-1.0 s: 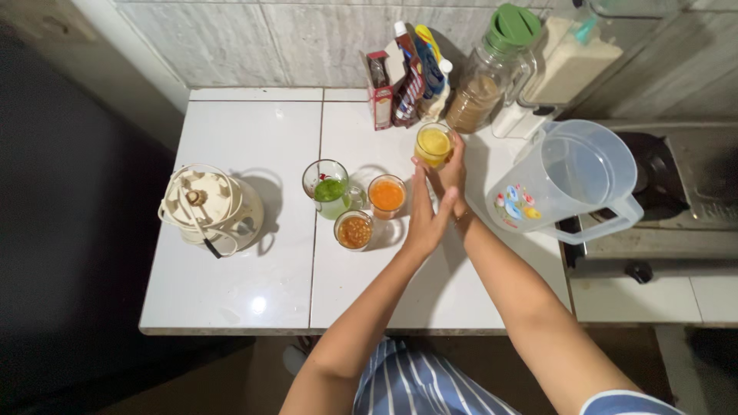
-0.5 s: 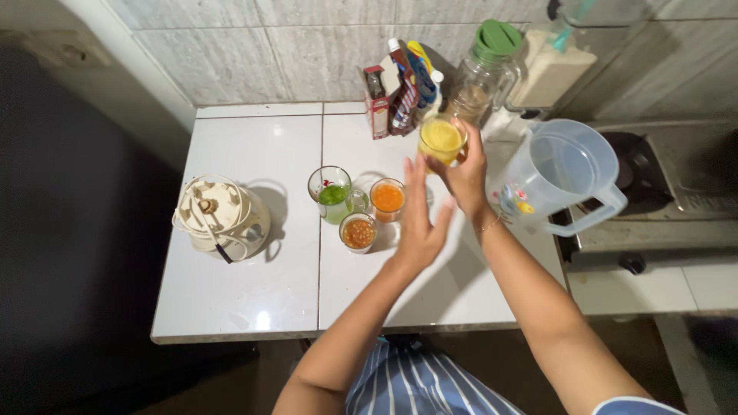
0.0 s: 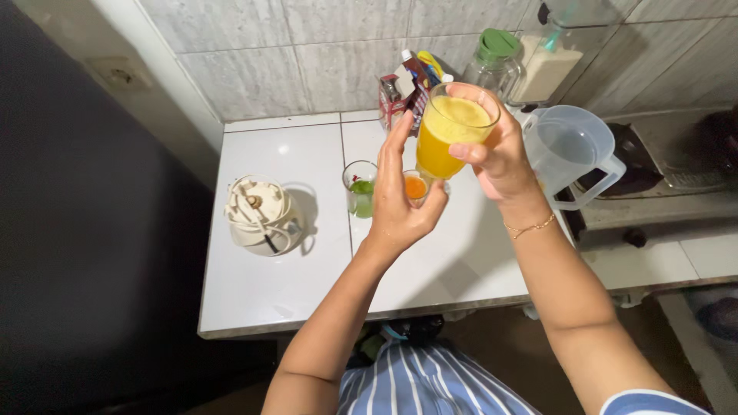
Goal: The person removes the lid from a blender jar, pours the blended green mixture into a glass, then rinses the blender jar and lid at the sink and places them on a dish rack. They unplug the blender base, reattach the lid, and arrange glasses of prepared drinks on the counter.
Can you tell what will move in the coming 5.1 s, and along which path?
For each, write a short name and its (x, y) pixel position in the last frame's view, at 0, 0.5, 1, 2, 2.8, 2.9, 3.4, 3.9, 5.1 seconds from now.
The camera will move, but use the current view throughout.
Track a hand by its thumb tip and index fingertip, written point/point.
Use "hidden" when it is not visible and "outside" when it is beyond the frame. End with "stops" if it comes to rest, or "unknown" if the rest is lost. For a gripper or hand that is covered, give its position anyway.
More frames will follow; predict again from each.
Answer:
glass of yellow juice: (453, 130) (407, 156) (421, 182) (432, 239) (436, 232) (438, 228) (442, 213) (455, 220) (431, 225)
left hand: (439, 180)/(406, 114) (432, 200)/(362, 132) (426, 227)/(397, 142) (386, 270)/(440, 217) (381, 246)/(436, 213) (379, 241)/(430, 199) (430, 261)/(409, 185) (448, 252)/(438, 192) (424, 278)/(408, 234)
right hand: (458, 148)/(455, 92) (395, 185)/(416, 112) (409, 230)/(445, 127) (447, 314)/(377, 207) (412, 291)/(412, 194) (409, 283)/(419, 193) (403, 242)/(447, 188) (425, 244)/(466, 195) (415, 235)/(442, 212)

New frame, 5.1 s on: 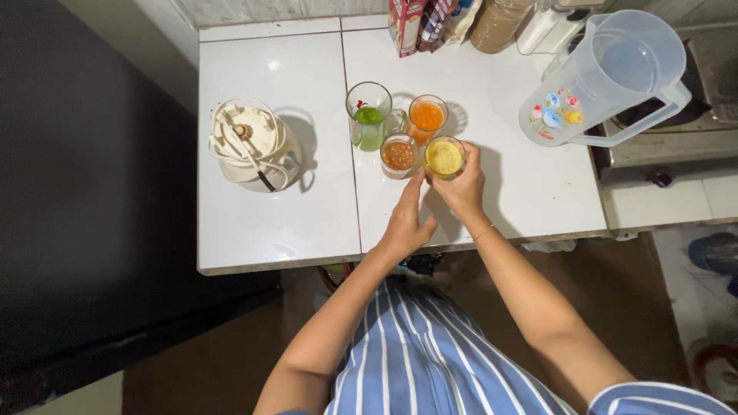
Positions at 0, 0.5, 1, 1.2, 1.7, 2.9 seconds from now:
left hand: (433, 217)/(418, 169) (429, 218)/(416, 169) (433, 216)/(420, 164) (438, 213)/(427, 156) (447, 200)/(423, 147) (450, 281)/(433, 232)
right hand: (425, 170)/(457, 143) (425, 168)/(456, 142) (431, 179)/(479, 134) (437, 177)/(486, 131) (470, 159)/(504, 118) (469, 249)/(482, 208)

